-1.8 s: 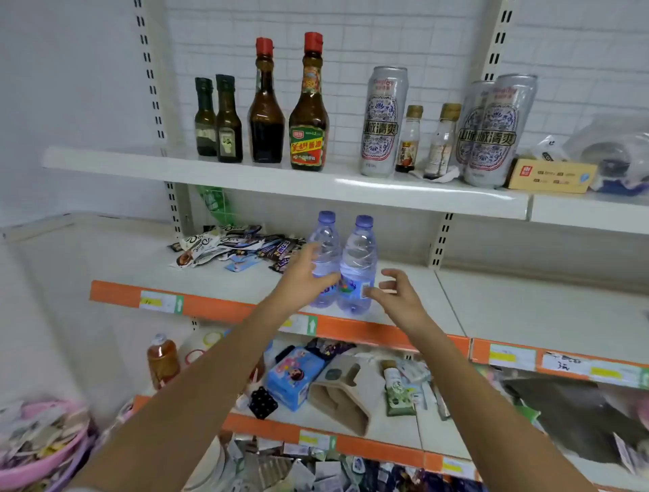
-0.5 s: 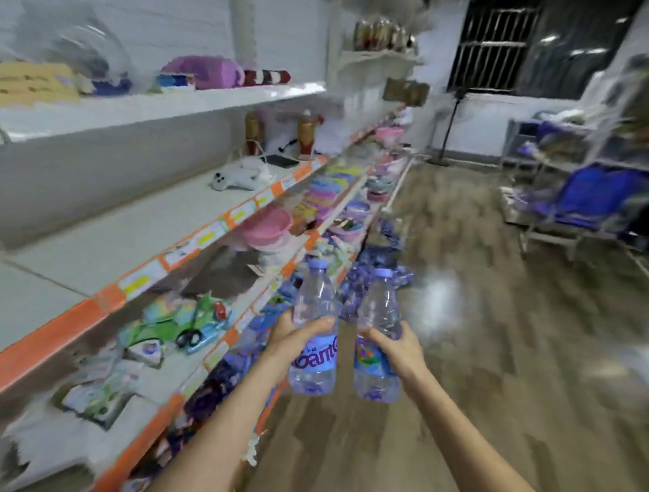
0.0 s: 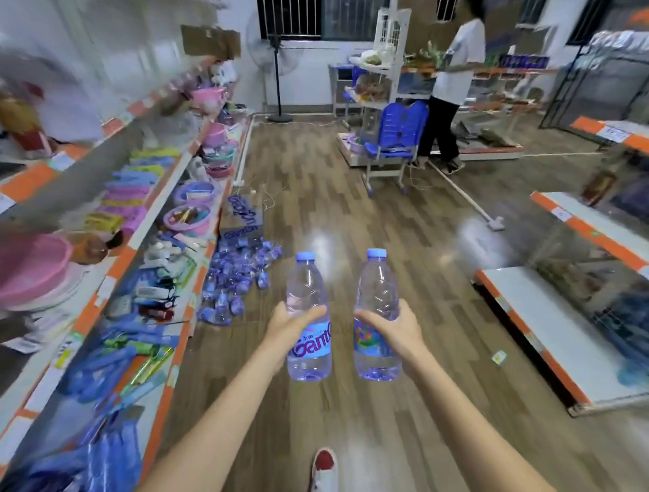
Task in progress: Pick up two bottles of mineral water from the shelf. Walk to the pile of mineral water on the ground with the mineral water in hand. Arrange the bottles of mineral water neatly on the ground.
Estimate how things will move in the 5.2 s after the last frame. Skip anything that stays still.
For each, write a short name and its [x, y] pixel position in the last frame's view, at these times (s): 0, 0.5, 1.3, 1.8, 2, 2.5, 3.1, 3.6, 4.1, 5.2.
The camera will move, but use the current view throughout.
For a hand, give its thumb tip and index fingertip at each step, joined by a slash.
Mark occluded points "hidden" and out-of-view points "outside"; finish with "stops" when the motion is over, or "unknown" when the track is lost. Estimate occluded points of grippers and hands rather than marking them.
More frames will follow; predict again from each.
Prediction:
clear water bottle with blue cap: [308, 320] [364, 207] [369, 150] [361, 135] [357, 131] [318, 143] [290, 174] [281, 226] [269, 292] [265, 294]
clear water bottle with blue cap: [376, 317] [416, 215] [401, 147] [381, 133] [371, 128] [322, 129] [280, 155] [265, 203] [264, 283] [252, 297]
left hand: [328, 309]/[318, 304] [374, 205]/[369, 202] [380, 146]/[372, 151] [368, 132]/[361, 136] [359, 132]/[355, 129] [321, 136]/[307, 149] [289, 172]/[286, 174] [274, 216]/[280, 232] [263, 284]/[263, 294] [258, 289]/[261, 300]
right hand: [353, 313]/[371, 304] [401, 212]/[412, 214] [392, 146]/[396, 149] [375, 130]/[375, 135] [366, 125]/[364, 130] [321, 130]/[316, 133] [281, 151]/[275, 159] [267, 201]/[262, 208] [262, 281]/[261, 286] [258, 289]/[246, 291]

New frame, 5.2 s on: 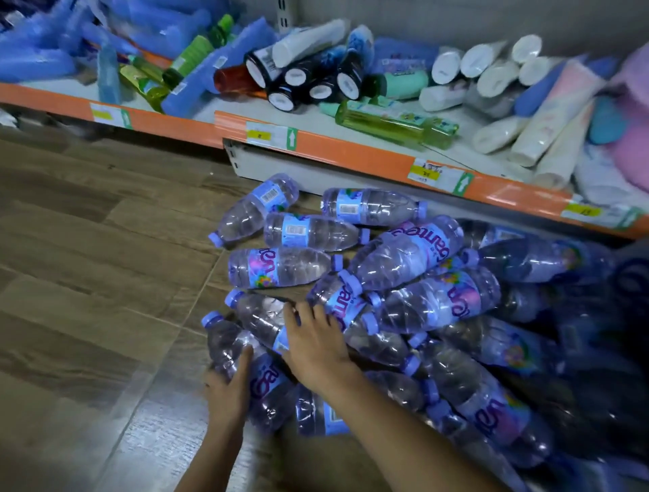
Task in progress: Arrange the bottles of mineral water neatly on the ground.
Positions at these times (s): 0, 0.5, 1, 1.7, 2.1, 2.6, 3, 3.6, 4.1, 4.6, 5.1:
clear water bottle with blue cap: [248, 370] [269, 367] [299, 363] [299, 363] [299, 363] hidden hidden hidden hidden hidden hidden
clear water bottle with blue cap: [269, 320] [298, 347] stops
clear water bottle with blue cap: [542, 261] [542, 261] [542, 261] [561, 259] [558, 261] [608, 233] [613, 242] [626, 267] [630, 312] [606, 256] [606, 251]
clear water bottle with blue cap: [492, 235] [492, 235] [492, 235] [492, 235] [498, 231] [531, 239] [499, 241] [514, 240] [538, 261] [545, 243] [556, 248]
clear water bottle with blue cap: [363, 320] [338, 299] [389, 325] stops
right hand: [286, 350]/[288, 301] [348, 326]/[339, 308] outside [503, 264]/[497, 235] [500, 272]/[495, 235] [599, 225]/[613, 210] [587, 245]/[607, 218] [618, 274]/[641, 250] [640, 301]/[633, 291] [603, 259]/[616, 236] [648, 236]/[612, 225]

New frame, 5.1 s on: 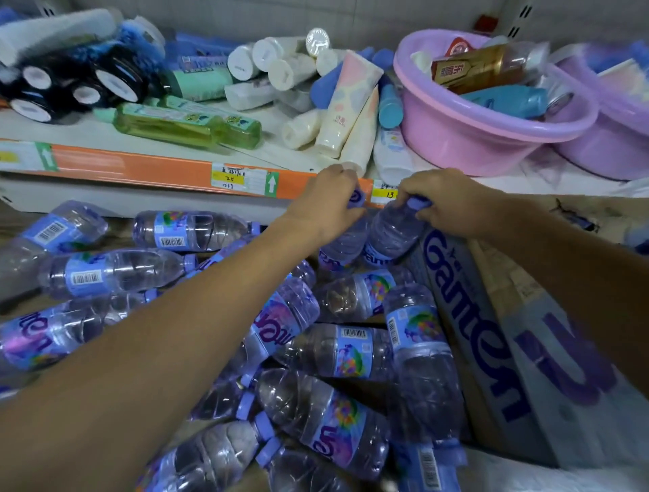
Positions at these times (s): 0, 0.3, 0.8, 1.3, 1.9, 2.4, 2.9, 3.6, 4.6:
clear water bottle with blue cap: [343, 238] [345, 236] [344, 225] stops
clear water bottle with blue cap: [360, 294] [360, 294] [361, 294] [356, 296] [357, 302] [322, 310] [346, 326] [363, 293] [373, 300]
clear water bottle with blue cap: [424, 360] [424, 360] [424, 360] [414, 380] [419, 347] [413, 325] [396, 315] [412, 278] [409, 288]
clear water bottle with blue cap: [274, 325] [274, 325] [274, 325] [274, 325] [274, 325] [274, 325] hidden hidden [175, 344]
clear water bottle with blue cap: [291, 274] [291, 274] [291, 274] [291, 274] [291, 274] [291, 274] [291, 274] [291, 274] [307, 309]
left hand: [364, 203]/[353, 184] [368, 209]/[358, 177] [336, 321]/[343, 291] [319, 298]/[327, 274] [314, 332]/[304, 312] [314, 288]/[309, 270] [377, 310]/[362, 285] [397, 268]/[380, 239] [169, 402]/[185, 343]
right hand: [426, 210]/[401, 204] [407, 215]/[388, 188] [377, 333]/[377, 301] [382, 394]/[394, 338] [410, 484]/[425, 360] [482, 274]/[463, 277] [392, 302]/[400, 261] [433, 255]/[423, 216] [243, 368]/[243, 357]

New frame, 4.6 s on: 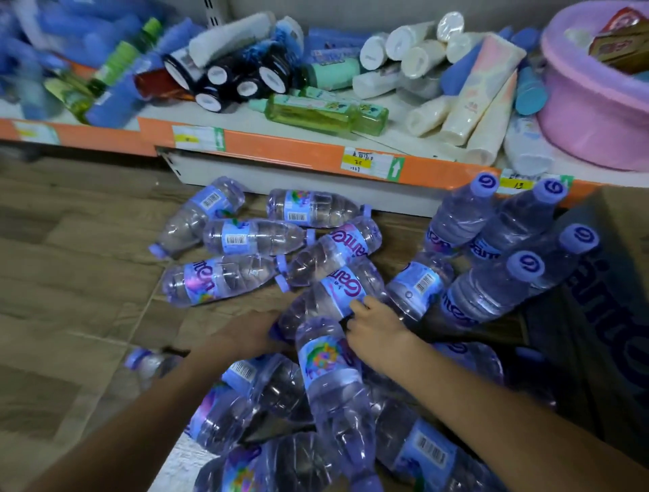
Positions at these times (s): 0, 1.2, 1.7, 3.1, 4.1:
clear water bottle with blue cap: [490, 290] [491, 289] [484, 270] [476, 267] [476, 267]
clear water bottle with blue cap: [553, 262] [553, 262] [553, 262] [533, 280] [525, 288]
clear water bottle with blue cap: [330, 296] [397, 268] [396, 267] [385, 268] [372, 263]
clear water bottle with blue cap: [414, 291] [451, 251] [440, 252] [424, 258] [425, 262]
left hand: [303, 346]/[311, 302] [444, 243]/[447, 202] [460, 232]/[457, 209] [460, 236]/[458, 220] [288, 271]/[283, 263]
right hand: [356, 332]/[353, 324] [499, 268]/[495, 230] [493, 248]/[513, 229] [565, 251]/[543, 232] [376, 243]/[363, 216]

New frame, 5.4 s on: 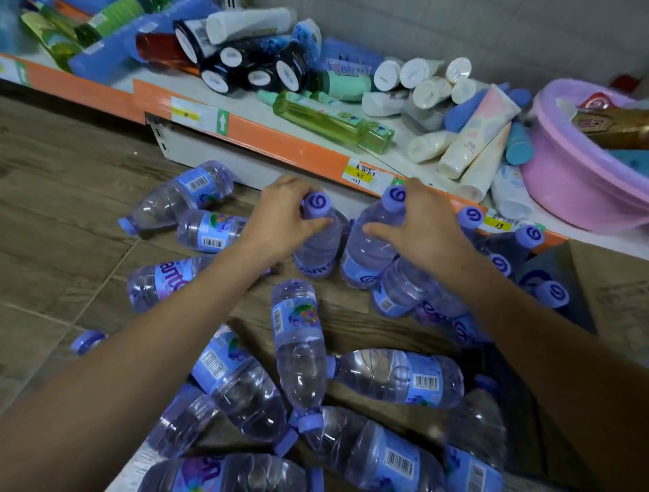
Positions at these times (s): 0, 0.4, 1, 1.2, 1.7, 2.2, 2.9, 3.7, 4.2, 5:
clear water bottle with blue cap: [512, 312] [512, 312] [512, 312] [512, 312] [512, 312] [507, 322] [533, 314] stops
clear water bottle with blue cap: [372, 241] [406, 224] [414, 220] stops
clear water bottle with blue cap: [404, 286] [404, 286] [404, 286] [408, 279] [415, 275] [441, 279] stops
clear water bottle with blue cap: [317, 236] [366, 256] [371, 253] [373, 251] [371, 258] stops
clear water bottle with blue cap: [398, 377] [398, 377] [398, 377] [398, 377] [398, 377] [398, 377] [406, 369] [469, 357] [464, 332] [463, 331]
clear water bottle with blue cap: [475, 441] [475, 441] [475, 441] [475, 441] [475, 441] [475, 441] [464, 481] [518, 371] [515, 365] [528, 373]
left hand: [329, 218]/[317, 195] [385, 240]/[383, 215] [393, 246]/[389, 215] [391, 257]/[389, 220] [389, 260]/[389, 224] [386, 269]/[360, 211] [380, 390]/[364, 340] [484, 401]/[470, 330] [473, 356]/[462, 300] [373, 334]/[366, 294]
right hand: [362, 221]/[396, 196] [399, 221]/[421, 201] [413, 207]/[426, 186] [420, 247]/[436, 220] [430, 268]/[441, 242] [508, 307]/[514, 280] [431, 423]/[470, 395] [505, 362]/[533, 340] [501, 357]/[535, 330] [524, 356]/[579, 319]

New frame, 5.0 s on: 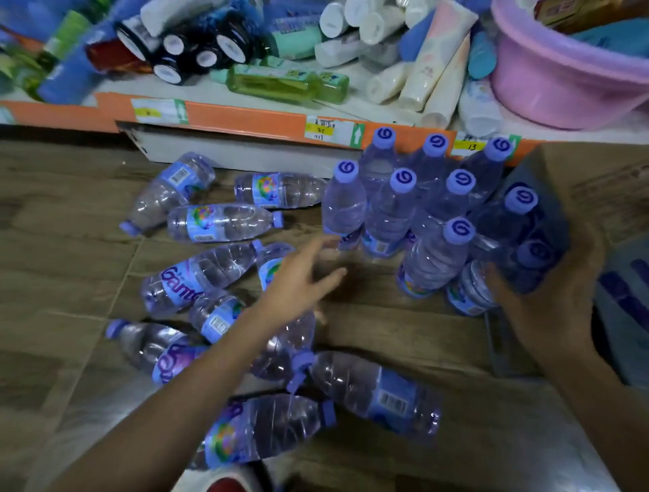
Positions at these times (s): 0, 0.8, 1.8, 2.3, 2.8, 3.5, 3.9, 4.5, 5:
clear water bottle with blue cap: [167, 355] [167, 355] [167, 355] [167, 355] [167, 355] [167, 355] [167, 355] [179, 365] [190, 381]
clear water bottle with blue cap: [238, 333] [238, 333] [238, 333] [238, 333] [238, 333] [238, 333] [238, 333] [238, 333] [246, 308]
clear water bottle with blue cap: [284, 294] [322, 301] [385, 256] [385, 250] stops
clear water bottle with blue cap: [370, 391] [392, 378] [498, 328] [528, 334] [528, 334] [528, 334] [528, 334] hidden hidden
clear water bottle with blue cap: [259, 428] [259, 428] [259, 428] [259, 428] [268, 420] [396, 304] [389, 301] [373, 304] [373, 304]
clear water bottle with blue cap: hidden outside outside outside outside [451, 313] [438, 310] stops
left hand: [348, 273]/[340, 241] [318, 330]/[333, 277] [410, 279]/[378, 233] [305, 341]/[296, 313] [309, 453]/[288, 378] [413, 334]/[396, 272] [407, 335]/[382, 273] [151, 321]/[111, 350] [191, 353]/[175, 332]
right hand: [485, 262]/[537, 216] [385, 400]/[398, 343] [472, 341]/[533, 299] [406, 389]/[428, 342] outside/[349, 477] [435, 304]/[462, 277] [435, 307]/[439, 275] [269, 328]/[273, 372] [247, 286]/[274, 284]

